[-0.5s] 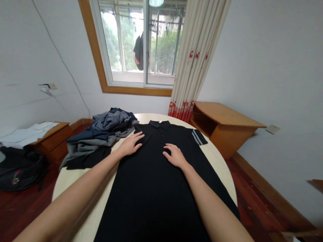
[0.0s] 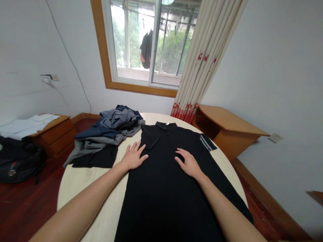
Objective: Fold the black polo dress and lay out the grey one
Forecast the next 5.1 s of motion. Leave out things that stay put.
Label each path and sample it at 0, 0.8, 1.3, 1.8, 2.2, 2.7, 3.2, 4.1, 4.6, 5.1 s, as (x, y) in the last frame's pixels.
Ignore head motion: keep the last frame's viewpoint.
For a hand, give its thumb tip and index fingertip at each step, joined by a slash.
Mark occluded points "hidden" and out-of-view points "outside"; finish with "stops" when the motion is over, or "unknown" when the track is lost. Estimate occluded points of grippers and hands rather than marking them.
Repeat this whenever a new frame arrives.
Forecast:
black polo dress: (165, 173) (166, 169) (167, 165) (166, 167) (166, 171) (166, 170) (163, 168) (168, 175) stops
left hand: (147, 156)/(145, 145) (141, 149)/(144, 149) (139, 149)/(142, 149) (139, 149)/(141, 148) (138, 148)/(141, 148) (147, 154)/(146, 144) (145, 152)/(144, 144) (150, 157)/(151, 147) unknown
right hand: (176, 158)/(175, 153) (156, 136)/(156, 135) (141, 128)/(141, 127) (145, 127)/(143, 126) (149, 132)/(152, 131) (140, 136)/(140, 131) (141, 130)/(142, 127) (197, 138)/(198, 137) (210, 145)/(207, 143) (194, 148)/(190, 142)

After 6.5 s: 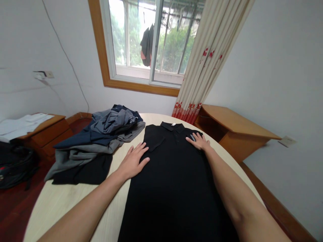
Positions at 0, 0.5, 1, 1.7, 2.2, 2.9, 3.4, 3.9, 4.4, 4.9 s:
black polo dress: (169, 175) (171, 175) (170, 170) (170, 173) (171, 173) (172, 157) (172, 157) (171, 159) (171, 163) (176, 168)
left hand: (149, 158)/(149, 148) (149, 160)/(149, 151) (148, 158)/(148, 150) (149, 162)/(149, 152) (149, 166)/(149, 155) (150, 162)/(149, 153) (149, 162)/(149, 153) (149, 162)/(149, 152) (149, 172)/(146, 153) (140, 167)/(141, 156)
right hand: (186, 137)/(193, 133) (176, 136)/(181, 130) (163, 134)/(169, 130) (176, 142)/(175, 139) (171, 137)/(174, 131) (155, 124)/(162, 121) (141, 128)/(146, 125) (179, 127)/(181, 126) (188, 146)/(190, 142) (153, 179)/(154, 163)

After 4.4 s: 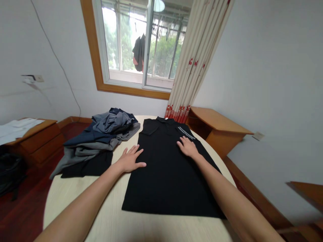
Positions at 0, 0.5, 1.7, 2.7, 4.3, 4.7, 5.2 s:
black polo dress: (164, 157) (168, 159) (171, 158) (171, 164) (181, 167) (174, 159) (169, 155)
left hand: (146, 164)/(142, 150) (138, 160)/(138, 152) (143, 170)/(132, 177) (140, 159)/(139, 148) unknown
right hand: (178, 142)/(180, 138) (149, 168)/(150, 156) (129, 212)/(135, 197) (134, 221)/(137, 222) (161, 170)/(157, 160) (154, 191)/(152, 175) (154, 184)/(154, 173)

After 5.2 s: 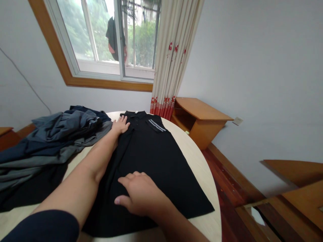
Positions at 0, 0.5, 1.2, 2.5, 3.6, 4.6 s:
black polo dress: (145, 155) (142, 156) (142, 160) (140, 161) (139, 167) (140, 161)
left hand: (130, 123)/(127, 118) (125, 150)/(125, 148) (116, 196)/(118, 180) outside/(116, 236) (114, 213)/(115, 204) outside/(146, 206)
right hand: (112, 202)/(118, 184) (122, 184)/(121, 175) (129, 172)/(127, 167) (136, 202)/(131, 199) (125, 178)/(125, 176) (113, 151)/(117, 141)

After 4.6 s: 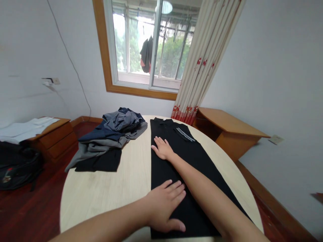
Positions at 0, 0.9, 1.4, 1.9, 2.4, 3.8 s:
black polo dress: (179, 157) (175, 154) (176, 160) (180, 161) (174, 162) (169, 165)
left hand: (188, 233)/(187, 193) (183, 214)/(186, 195) (180, 206)/(182, 187) (169, 189)/(170, 181) (168, 189)/(170, 182) outside/(154, 238)
right hand: (152, 146)/(153, 139) (152, 127)/(153, 128) (190, 165)/(190, 158) (224, 198)/(222, 188) (202, 203)/(193, 180) (196, 172)/(202, 179)

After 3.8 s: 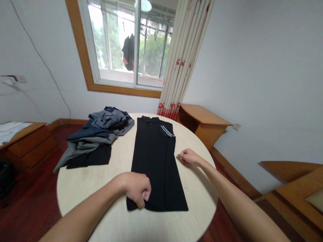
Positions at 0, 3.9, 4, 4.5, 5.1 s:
black polo dress: (155, 152) (153, 149) (152, 149) (155, 150) (154, 145)
left hand: (142, 209)/(145, 204) (165, 204)/(157, 202) (166, 205)/(164, 203) (148, 159)/(144, 149) (146, 152)/(142, 143)
right hand: (177, 156)/(181, 160) (155, 128)/(157, 126) (154, 133)/(157, 129) (155, 136)/(158, 131) (159, 131)/(160, 128)

